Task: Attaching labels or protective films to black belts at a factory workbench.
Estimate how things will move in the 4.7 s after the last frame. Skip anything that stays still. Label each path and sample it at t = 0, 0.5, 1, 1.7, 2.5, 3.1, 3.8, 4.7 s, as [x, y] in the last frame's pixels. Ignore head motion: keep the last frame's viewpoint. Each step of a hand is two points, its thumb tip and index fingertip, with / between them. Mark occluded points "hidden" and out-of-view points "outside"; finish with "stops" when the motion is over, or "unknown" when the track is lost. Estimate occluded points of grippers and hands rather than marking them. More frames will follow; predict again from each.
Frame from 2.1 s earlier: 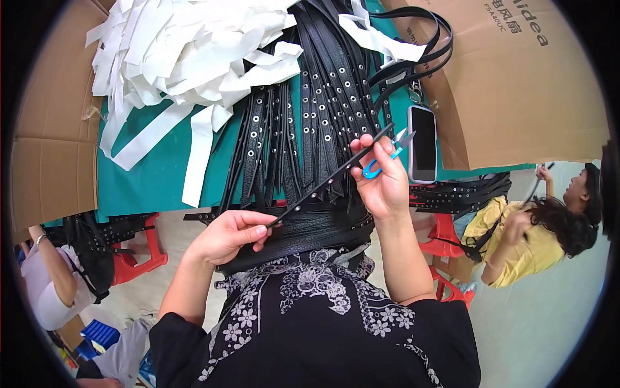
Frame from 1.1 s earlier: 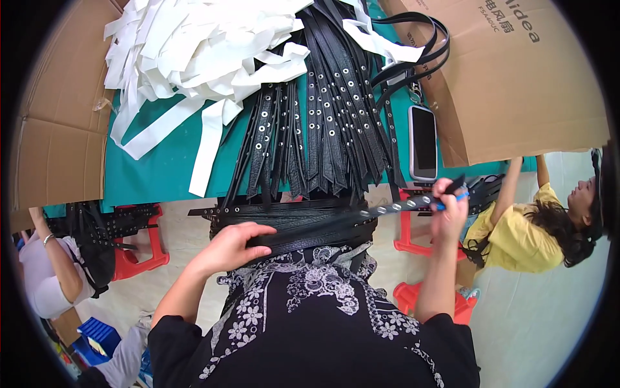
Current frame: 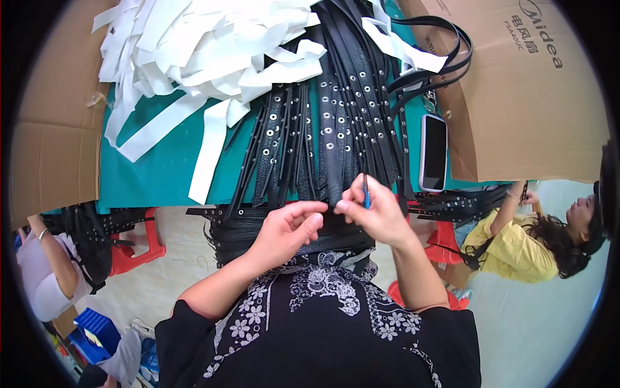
blue-handled thread snips: [366, 192] [349, 199] [336, 203] [345, 214] [336, 210] [366, 189] [342, 170] [370, 227]
black belt with eyelets: [328, 121] [312, 126] [310, 122] [313, 128] [304, 128] [311, 130] [317, 137] [331, 140]
left hand: [317, 220]/[323, 211] [306, 211]/[308, 204] [307, 213]/[310, 203] [307, 206]/[310, 209] [306, 204]/[312, 209] [305, 206]/[311, 212] [299, 231]/[308, 230] [314, 230]/[306, 232]
right hand: [340, 205]/[359, 202] [344, 209]/[354, 192] [333, 209]/[343, 197] [345, 225]/[354, 210] [338, 219]/[346, 210] [354, 198]/[357, 191] [317, 173]/[324, 183] [345, 223]/[347, 219]

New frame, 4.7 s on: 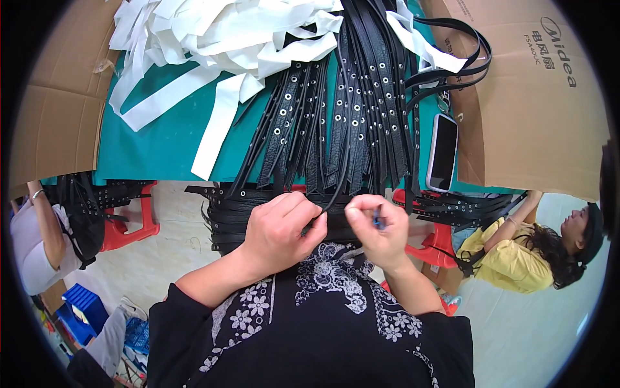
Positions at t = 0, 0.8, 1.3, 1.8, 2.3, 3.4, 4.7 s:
blue-handled thread snips: [378, 218] [343, 206] [339, 203] [362, 182] [350, 201] [352, 136] [334, 194]
black belt with eyelets: [347, 124] [347, 116] [350, 116] [337, 109] [329, 101] [346, 105] [341, 114]
left hand: [321, 217]/[312, 218] [316, 218]/[315, 217] [317, 217]/[315, 218] [313, 225]/[313, 232] [309, 183]/[317, 178] [267, 175]/[308, 186] [296, 193]/[308, 197]
right hand: [353, 212]/[355, 208] [346, 212]/[353, 201] [340, 211]/[351, 196] [337, 185]/[334, 185] [322, 201]/[329, 202] [322, 138]/[338, 150] [332, 204]/[346, 190]

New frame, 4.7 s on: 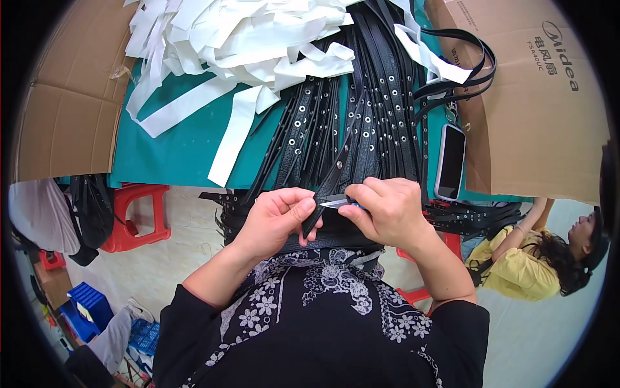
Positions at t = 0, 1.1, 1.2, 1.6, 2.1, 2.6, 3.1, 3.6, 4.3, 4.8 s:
blue-handled thread snips: [345, 202] [357, 195] [344, 216] [341, 221] [343, 218] [352, 173] [351, 155] [417, 113] [462, 192] [438, 255]
black belt with eyelets: [352, 126] [339, 128] [337, 129] [338, 132] [347, 133] [344, 129] [338, 113] [321, 174] [318, 217] [315, 248]
left hand: [309, 200]/[320, 204] [312, 197]/[315, 208] [313, 197]/[316, 207] [315, 203]/[319, 208] [314, 198]/[320, 206] [307, 208]/[311, 213] [309, 229]/[303, 226] [178, 291]/[171, 284] [167, 282]/[159, 275] [190, 246]/[192, 243]
right hand: [343, 211]/[356, 198] [338, 193]/[340, 190] [341, 216]/[346, 204] [340, 229]/[349, 212] [345, 224]/[355, 206] [333, 178]/[327, 180] [336, 148]/[319, 145] [408, 106]/[396, 101] [456, 205]/[442, 195] [433, 244]/[426, 246]

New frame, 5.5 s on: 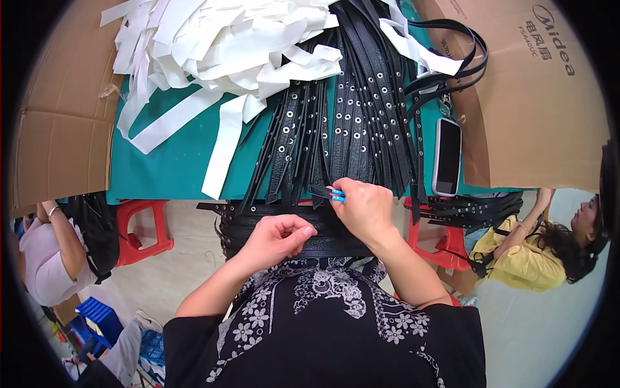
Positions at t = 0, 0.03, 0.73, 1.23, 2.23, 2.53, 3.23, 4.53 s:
blue-handled thread snips: [333, 195] [335, 194] [378, 200] [357, 191] [348, 183] [346, 182] [357, 182] [359, 193]
black belt with eyelets: hidden hidden [336, 127] [336, 124] [343, 116] [340, 113] stops
left hand: [308, 231]/[312, 237] [310, 231]/[315, 237] [331, 212]/[332, 203] [325, 210]/[327, 203] [314, 199]/[316, 195] [313, 199]/[316, 196] [312, 195]/[314, 198] [316, 195]/[323, 193]
right hand: [335, 196]/[341, 192] [334, 195]/[340, 190] [369, 208]/[377, 188] [355, 198]/[362, 179] [353, 189]/[353, 171] [348, 187]/[349, 170] [356, 191]/[361, 168] [359, 202]/[364, 183]

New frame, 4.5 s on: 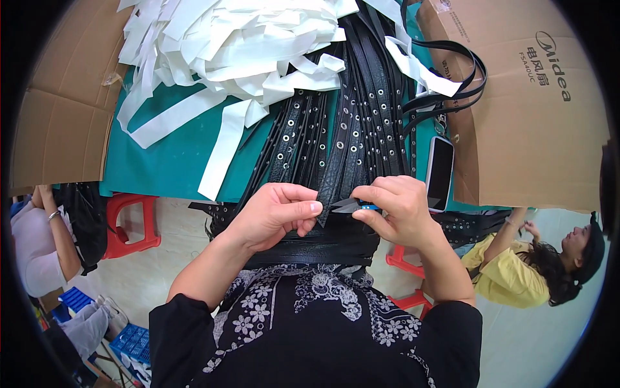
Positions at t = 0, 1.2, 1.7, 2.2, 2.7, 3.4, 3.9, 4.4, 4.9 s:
blue-handled thread snips: [356, 206] [368, 212] [363, 217] [388, 203] [346, 175] [349, 202] [346, 203] [386, 174] [351, 186]
black belt with eyelets: [343, 126] [342, 125] [343, 129] [340, 128] [326, 132] [336, 128] [348, 127] [340, 123] [341, 132]
left hand: [316, 205]/[322, 202] [319, 202]/[319, 210] [327, 203]/[328, 212] [324, 203]/[328, 213] [311, 210]/[323, 212] [327, 220]/[329, 206] [327, 218]/[329, 207] [313, 212]/[322, 200] [277, 181]/[270, 155]
right hand: [355, 214]/[362, 196] [363, 218]/[373, 202] [357, 224]/[368, 210] [382, 202]/[378, 188] [328, 178]/[325, 185] [347, 212]/[360, 193] [343, 211]/[355, 194] [378, 178]/[371, 170] [343, 191]/[330, 194]

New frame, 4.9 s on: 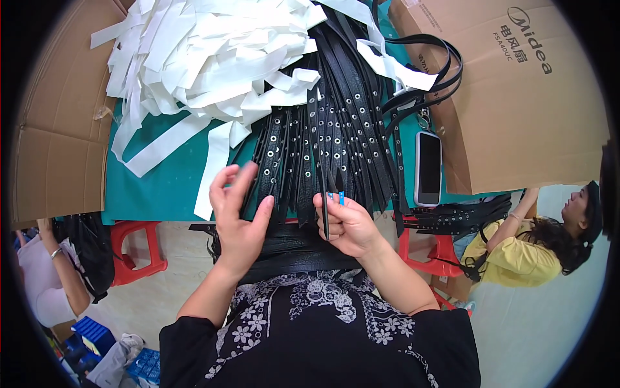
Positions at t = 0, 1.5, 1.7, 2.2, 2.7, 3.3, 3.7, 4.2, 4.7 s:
blue-handled thread snips: [336, 192] [340, 189] [336, 193] [347, 132] [370, 151] [409, 188] [403, 194] [458, 226] [469, 242]
black belt with eyelets: [320, 141] [328, 135] [322, 135] [322, 131] [299, 200] [307, 237] [295, 237] [325, 246] [337, 264]
left hand: [263, 196]/[253, 172] [297, 168]/[303, 162] [313, 159]/[315, 151] [261, 240]/[270, 238] [216, 282]/[214, 270] [285, 246]/[298, 225] [274, 248]/[283, 224] [281, 252]/[279, 252] [333, 278]/[346, 266]
right hand: [329, 198]/[316, 203] [334, 194]/[326, 199] [328, 194]/[323, 204] [336, 116]/[330, 114] [345, 146]/[359, 150] [407, 179]/[412, 170] [406, 181]/[412, 182] [454, 217]/[458, 219] [463, 235]/[467, 239]

